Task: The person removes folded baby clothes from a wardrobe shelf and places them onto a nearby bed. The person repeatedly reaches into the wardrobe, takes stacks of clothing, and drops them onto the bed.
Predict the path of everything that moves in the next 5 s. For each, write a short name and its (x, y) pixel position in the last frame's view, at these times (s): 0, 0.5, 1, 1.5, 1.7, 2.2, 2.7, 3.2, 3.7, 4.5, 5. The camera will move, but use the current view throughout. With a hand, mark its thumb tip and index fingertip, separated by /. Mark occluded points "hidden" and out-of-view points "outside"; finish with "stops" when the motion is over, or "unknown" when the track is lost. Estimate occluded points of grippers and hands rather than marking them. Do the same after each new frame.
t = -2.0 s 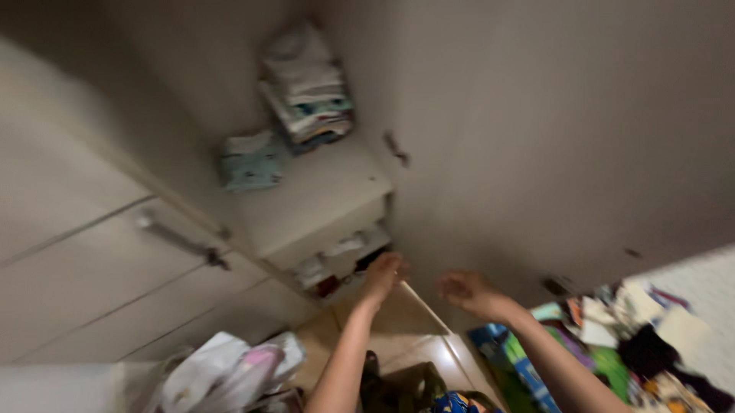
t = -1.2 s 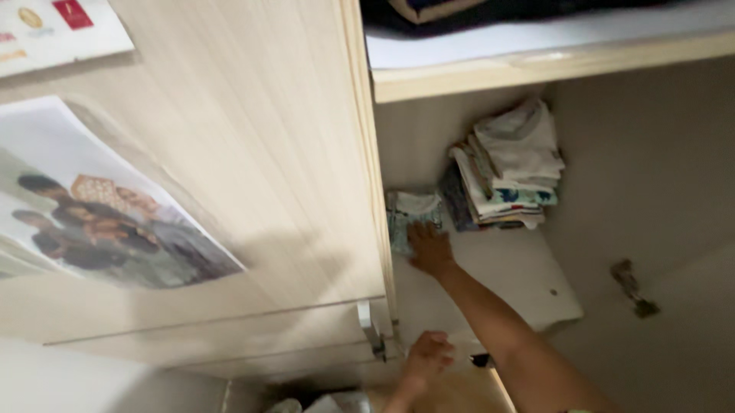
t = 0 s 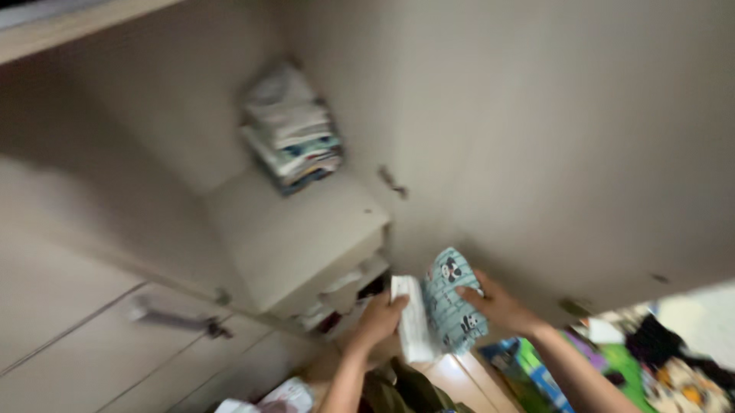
light blue cartoon-print garment: (452, 301) (644, 392) (671, 375) stops
white folded garment: (412, 319) (545, 365) (613, 274) (613, 274) (613, 274) hidden hidden hidden hidden hidden hidden
stack of folded baby clothes: (292, 130) (292, 130) (292, 130) (292, 130) (292, 130) (292, 130) (316, 148) (314, 162) (298, 190) (313, 206) (313, 206)
pale striped shirt with grey collar: (284, 101) (284, 101) (284, 101) (284, 101) (284, 101) (284, 101) (284, 101) (293, 131) (276, 159) (282, 193) (328, 198)
left hand: (406, 299)/(406, 300) (585, 348)/(581, 346) (605, 317)/(590, 287) (522, 325)/(515, 325) (447, 290)/(445, 289) (331, 274)/(334, 269) (330, 289)/(333, 285) (330, 276)/(327, 267) (312, 214)/(284, 209) (290, 240)/(274, 236) (317, 221)/(297, 208)
right hand: (458, 289)/(454, 276) (674, 388)/(681, 378) outside (566, 352)/(558, 334) (489, 335)/(479, 317) (352, 226)/(348, 215) (319, 206)/(322, 205) (326, 228)/(326, 226) (318, 280)/(313, 271) (324, 225)/(312, 204) (360, 195)/(359, 198)

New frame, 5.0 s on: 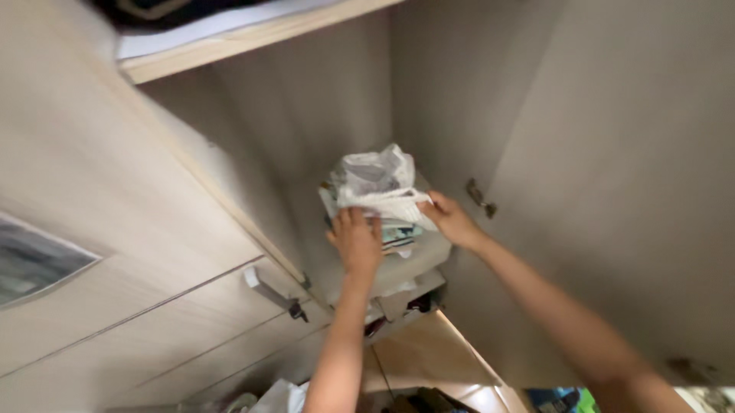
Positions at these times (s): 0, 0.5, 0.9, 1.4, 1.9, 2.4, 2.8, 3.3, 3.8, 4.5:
pale striped shirt with grey collar: (390, 202) (553, 359) outside outside outside outside outside outside outside hidden
white baby shirt: (370, 184) (448, 234) outside (711, 355) stops
grey folded garment: hidden (367, 178) (367, 178) (367, 178) (367, 178) (388, 198) (391, 190) (437, 251) outside (726, 412)
beige folded garment: hidden hidden hidden hidden hidden hidden (384, 168) (432, 275) outside (643, 405)
left hand: (376, 221)/(360, 205) (467, 252)/(457, 251) (672, 391)/(650, 381) outside (536, 326)/(522, 326) (383, 248)/(377, 242) (380, 234)/(364, 219) (416, 250)/(427, 254) outside (589, 401)/(573, 396)
right hand: (420, 206)/(418, 209) (559, 337)/(549, 339) outside outside (589, 370)/(576, 355) (414, 234)/(412, 218) (406, 214)/(404, 203) (453, 265)/(455, 259) outside outside

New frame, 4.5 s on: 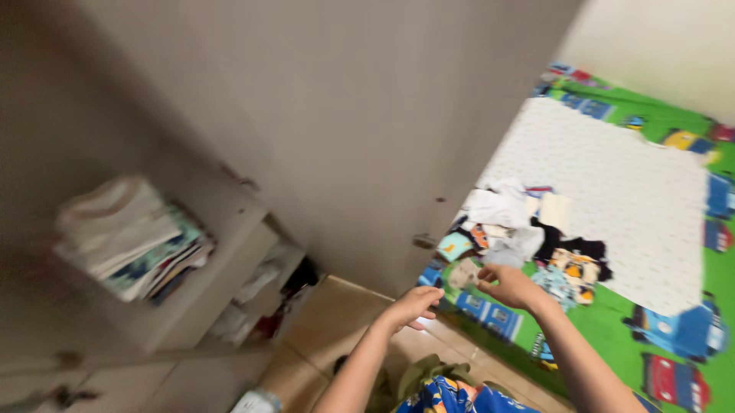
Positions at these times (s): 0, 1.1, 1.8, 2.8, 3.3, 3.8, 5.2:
cream shirt with tan collar: (115, 225) (141, 225) (459, 328) (513, 253) stops
teal dinosaur-print shirt: (155, 259) (155, 259) (155, 259) (155, 259) (160, 225) (180, 205) (576, 252)
white shirt with blue pocket: hidden hidden hidden hidden hidden (203, 235) (524, 208)
left hand: (440, 292)/(437, 292) (182, 285)/(190, 269) (432, 309)/(452, 318) (362, 277)/(378, 278) (208, 286)/(216, 273) (182, 265)/(182, 268) (466, 290)/(465, 294)
right hand: (477, 286)/(480, 280) (175, 233)/(172, 223) (459, 322)/(467, 317) (400, 291)/(395, 282) (206, 259)/(180, 241) (195, 219)/(192, 209) (546, 279)/(541, 271)

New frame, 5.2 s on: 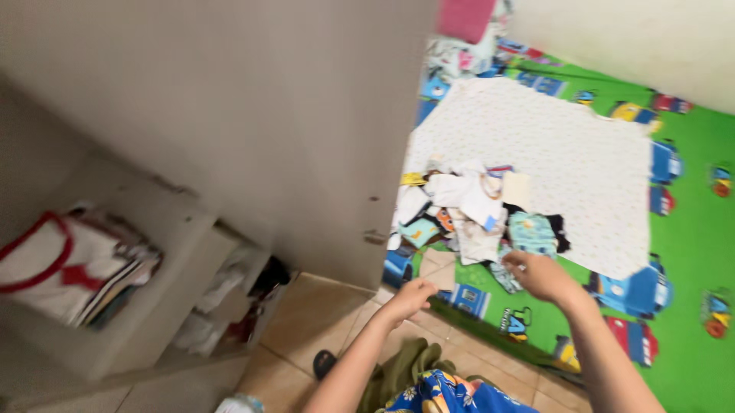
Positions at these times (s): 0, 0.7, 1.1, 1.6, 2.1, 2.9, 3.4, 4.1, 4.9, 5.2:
white shirt with red collar: (55, 266) (55, 266) (68, 279) (68, 270) (386, 312) (632, 191) (587, 221) (506, 230) stops
dark-striped shirt with brown collar: hidden hidden hidden (141, 253) (398, 305) (571, 216) (502, 265) stops
tan shirt with yellow print: hidden hidden (173, 288) (168, 285) (375, 326) (499, 175) (502, 237) (456, 212) stops
black polo shirt: hidden hidden hidden hidden (116, 255) (116, 255) (116, 255) (116, 255) (168, 251) (157, 229)
left hand: (434, 286)/(434, 289) (179, 310)/(181, 301) (178, 310)/(181, 306) (150, 295)/(140, 281) (367, 297)/(372, 291) (523, 162)/(511, 160) (512, 190)/(505, 197) (477, 256)/(476, 263) (207, 306)/(208, 297) (195, 295)/(205, 289)
right hand: (507, 268)/(502, 260) (169, 297)/(147, 287) (141, 280)/(124, 273) (152, 264)/(150, 254) (389, 301)/(388, 298) (657, 178)/(668, 185) (617, 191)/(621, 196) (527, 230)/(523, 231) (198, 294)/(161, 281) (173, 238)/(170, 228)

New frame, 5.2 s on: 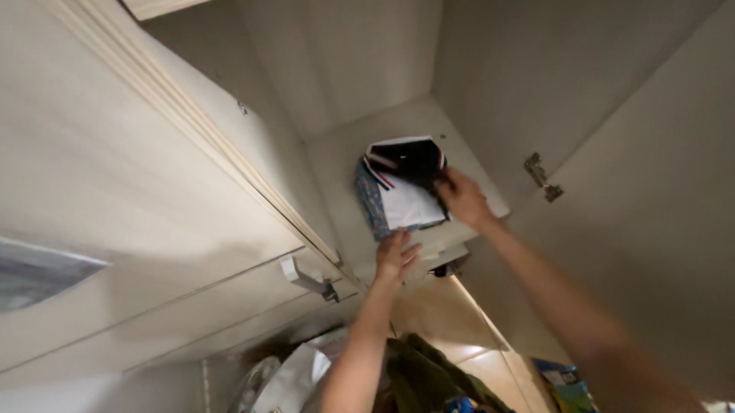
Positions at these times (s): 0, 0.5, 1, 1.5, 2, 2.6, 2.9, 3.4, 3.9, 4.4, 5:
black polo shirt: (408, 164) (495, 179) (521, 300) outside outside stops
white polo shirt: (409, 204) (415, 177) (434, 235) outside hidden hidden hidden hidden hidden hidden hidden
blue patterned shirt: hidden hidden (413, 183) (413, 183) (413, 183) (413, 183) (413, 183) (408, 162) (538, 319) outside (708, 253)
blue-green plaid shirt: hidden hidden hidden hidden hidden hidden hidden (402, 206) (458, 274) (681, 391) (700, 282)
left hand: (400, 235)/(403, 234) (413, 213)/(382, 208) (464, 274)/(453, 266) outside outside/(678, 385) (430, 249)/(426, 246) (392, 236)/(381, 224) (396, 221)/(388, 228) (474, 279)/(465, 283) (698, 383)/(681, 383) (685, 390)/(679, 364)
right hand: (440, 189)/(441, 178) (520, 167)/(516, 159) (561, 295)/(551, 284) outside outside (542, 335)/(531, 320) (442, 241)/(432, 212) (438, 187)/(437, 179) (548, 303)/(545, 294) outside outside

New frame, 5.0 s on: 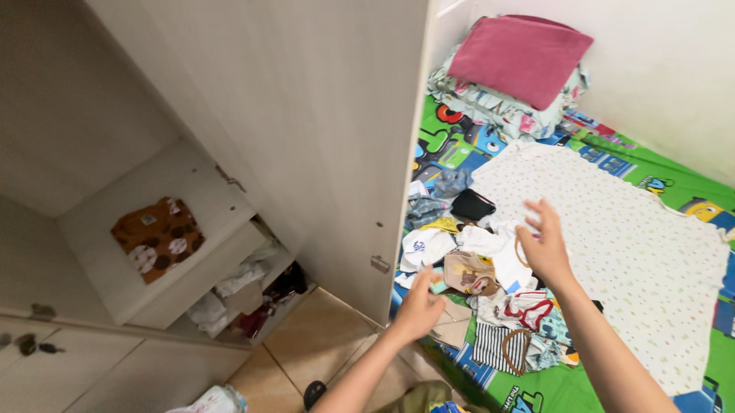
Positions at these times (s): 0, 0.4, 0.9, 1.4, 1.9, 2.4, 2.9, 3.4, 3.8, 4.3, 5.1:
brown patterned shirt: (157, 237) (157, 237) (166, 230) (166, 244) (327, 349) (454, 239) hidden hidden hidden hidden hidden
bundle of white and beige cloths: (242, 287) (242, 287) (242, 287) (242, 287) (242, 287) (242, 287) (242, 287) (242, 287) (242, 287) (242, 284) (268, 312)
left hand: (441, 299)/(437, 279) (326, 277)/(322, 274) (199, 254)/(188, 260) (213, 263)/(214, 263) (340, 356)/(343, 349) (424, 330)/(422, 320) (310, 355)/(311, 353) (251, 333)/(249, 330) (257, 315)/(250, 313) (251, 277)/(244, 279) (290, 305)/(274, 292)
right hand: (519, 228)/(538, 197) (397, 321)/(392, 314) (265, 246)/(268, 231) (247, 240)/(263, 232) (375, 335)/(374, 332) (494, 236)/(496, 220) (407, 354)/(400, 341) (275, 298)/(277, 273) (255, 283)/(254, 255) (258, 262)/(257, 246) (298, 292)/(298, 271)

